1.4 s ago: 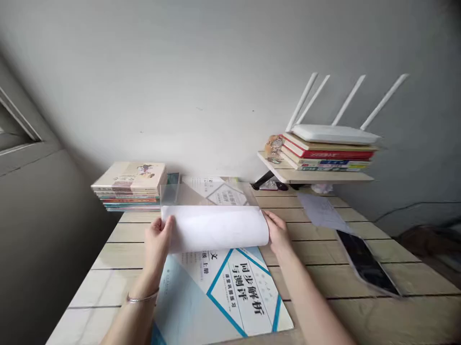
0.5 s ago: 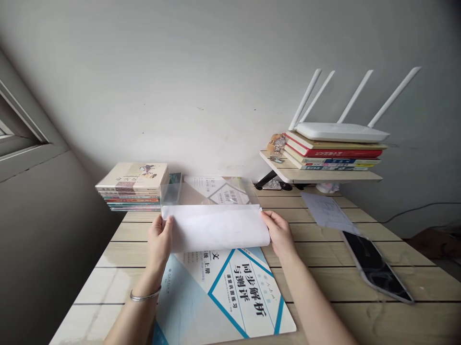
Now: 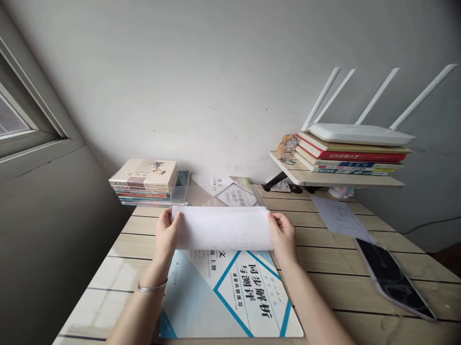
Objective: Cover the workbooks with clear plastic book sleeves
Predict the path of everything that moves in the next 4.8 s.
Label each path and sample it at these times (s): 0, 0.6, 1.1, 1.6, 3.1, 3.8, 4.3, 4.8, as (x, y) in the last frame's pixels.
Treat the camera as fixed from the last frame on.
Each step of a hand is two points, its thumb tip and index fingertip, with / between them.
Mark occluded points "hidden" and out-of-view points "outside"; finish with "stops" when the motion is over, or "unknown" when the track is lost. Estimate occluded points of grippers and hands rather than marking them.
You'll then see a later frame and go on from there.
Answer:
left hand: (180, 212)/(178, 211) (200, 198)/(203, 194) (258, 203)/(256, 206) (260, 206)/(258, 209) (196, 202)/(193, 199) (179, 213)/(183, 215) (176, 216)/(181, 223) (174, 222)/(176, 221)
right hand: (268, 214)/(269, 220) (267, 214)/(264, 217) (262, 216)/(260, 218) (263, 214)/(260, 217) (268, 214)/(263, 218) (269, 216)/(266, 220) (193, 238)/(191, 232) (180, 234)/(175, 230)

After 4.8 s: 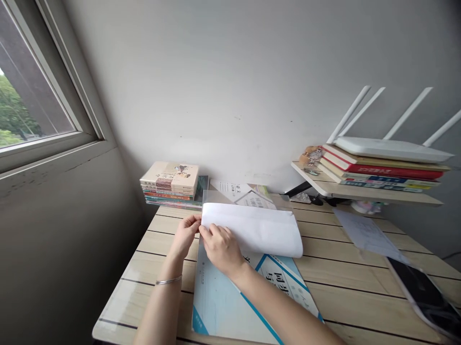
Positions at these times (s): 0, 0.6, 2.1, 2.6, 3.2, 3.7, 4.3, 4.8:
left hand: (204, 221)/(204, 221) (206, 224)/(209, 215) (205, 227)/(207, 214) (207, 224)/(206, 211) (206, 222)/(198, 222) (203, 218)/(202, 222) (206, 218)/(203, 226) (263, 191)/(262, 189)
right hand: (207, 234)/(202, 230) (211, 237)/(203, 235) (215, 243)/(204, 239) (302, 227)/(300, 233) (302, 234)/(307, 238) (304, 237)/(301, 240) (293, 224)/(290, 233) (290, 227)/(285, 229)

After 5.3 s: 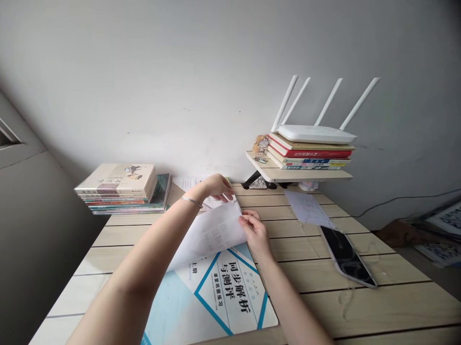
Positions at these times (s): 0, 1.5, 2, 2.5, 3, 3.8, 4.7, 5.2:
workbook with clear plastic sleeve: (209, 268) (211, 267) (210, 267) (202, 263) (203, 256) stops
left hand: (236, 196)/(233, 196) (238, 211)/(237, 213) (242, 214)/(243, 213) (238, 241)/(241, 231) (231, 230)/(237, 214) (237, 225)/(234, 209) (158, 221)/(160, 218) (158, 224)/(161, 225)

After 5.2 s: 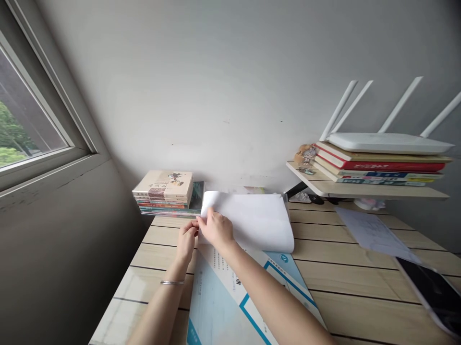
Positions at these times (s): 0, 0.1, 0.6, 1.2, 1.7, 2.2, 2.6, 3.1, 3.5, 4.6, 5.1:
left hand: (199, 228)/(202, 229) (200, 228)/(200, 230) (206, 226)/(211, 216) (204, 222)/(207, 212) (206, 221)/(207, 212) (205, 220)/(206, 210) (203, 220)/(203, 210) (203, 220)/(204, 211) (202, 216)/(203, 217) (204, 217)/(200, 219) (212, 220)/(204, 216)
right hand: (201, 217)/(208, 217) (202, 218)/(207, 215) (202, 226)/(200, 223) (202, 226)/(199, 222) (203, 230)/(204, 217) (201, 233)/(205, 217) (210, 225)/(210, 207) (216, 206)/(212, 199) (218, 204)/(214, 204) (228, 252)/(221, 240) (236, 248)/(232, 227)

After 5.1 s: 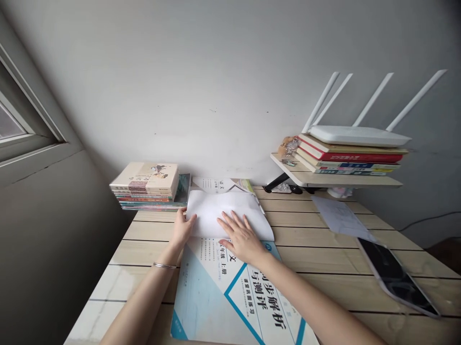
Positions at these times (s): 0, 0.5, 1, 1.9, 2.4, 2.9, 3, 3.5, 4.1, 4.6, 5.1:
workbook with clear plastic sleeve: (233, 257) (232, 254) (233, 252) (237, 260) (234, 267) (236, 263) (236, 263) stops
left hand: (197, 214)/(189, 210) (198, 217)/(189, 209) (195, 213)/(188, 207) (188, 213)/(187, 216) (191, 215)/(191, 219) (189, 210)/(189, 214) (188, 209)/(188, 213) (184, 227)/(183, 215) (189, 222)/(192, 212) (193, 224)/(195, 214) (194, 228)/(198, 224)
right hand: (221, 240)/(218, 219) (230, 219)/(230, 209) (265, 202)/(265, 202) (287, 194)/(291, 191) (196, 183)/(198, 189) (194, 179)/(190, 179) (200, 190)/(195, 188) (185, 231)/(191, 221) (185, 233)/(189, 214) (193, 231)/(190, 218) (195, 229)/(192, 214)

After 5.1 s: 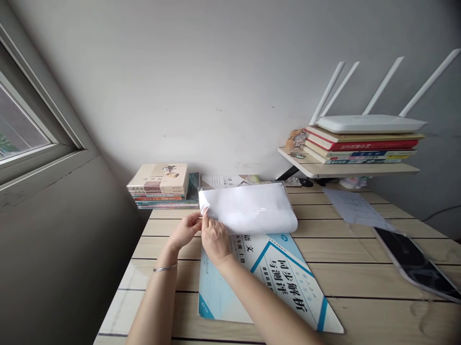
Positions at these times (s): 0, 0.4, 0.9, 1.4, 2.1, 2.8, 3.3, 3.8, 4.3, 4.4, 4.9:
workbook with clear plastic sleeve: (251, 249) (251, 250) (252, 250) (251, 248) (256, 257) (256, 271) (252, 255) (242, 236) stops
left hand: (209, 221)/(212, 218) (206, 219)/(205, 208) (209, 223)/(211, 216) (198, 214)/(202, 209) (208, 220)/(204, 218) (242, 236)/(240, 227) (237, 216)/(227, 219) (209, 223)/(204, 219) (236, 243)/(233, 223) (233, 245)/(232, 224) (233, 248)/(234, 227)
right hand: (209, 223)/(205, 209) (204, 224)/(204, 220) (207, 224)/(205, 230) (218, 228)/(218, 235) (294, 223)/(289, 217) (293, 255)/(294, 245) (304, 235)/(295, 233) (258, 219)/(257, 217) (260, 219)/(264, 223) (261, 220)/(265, 223) (252, 194)/(254, 191)

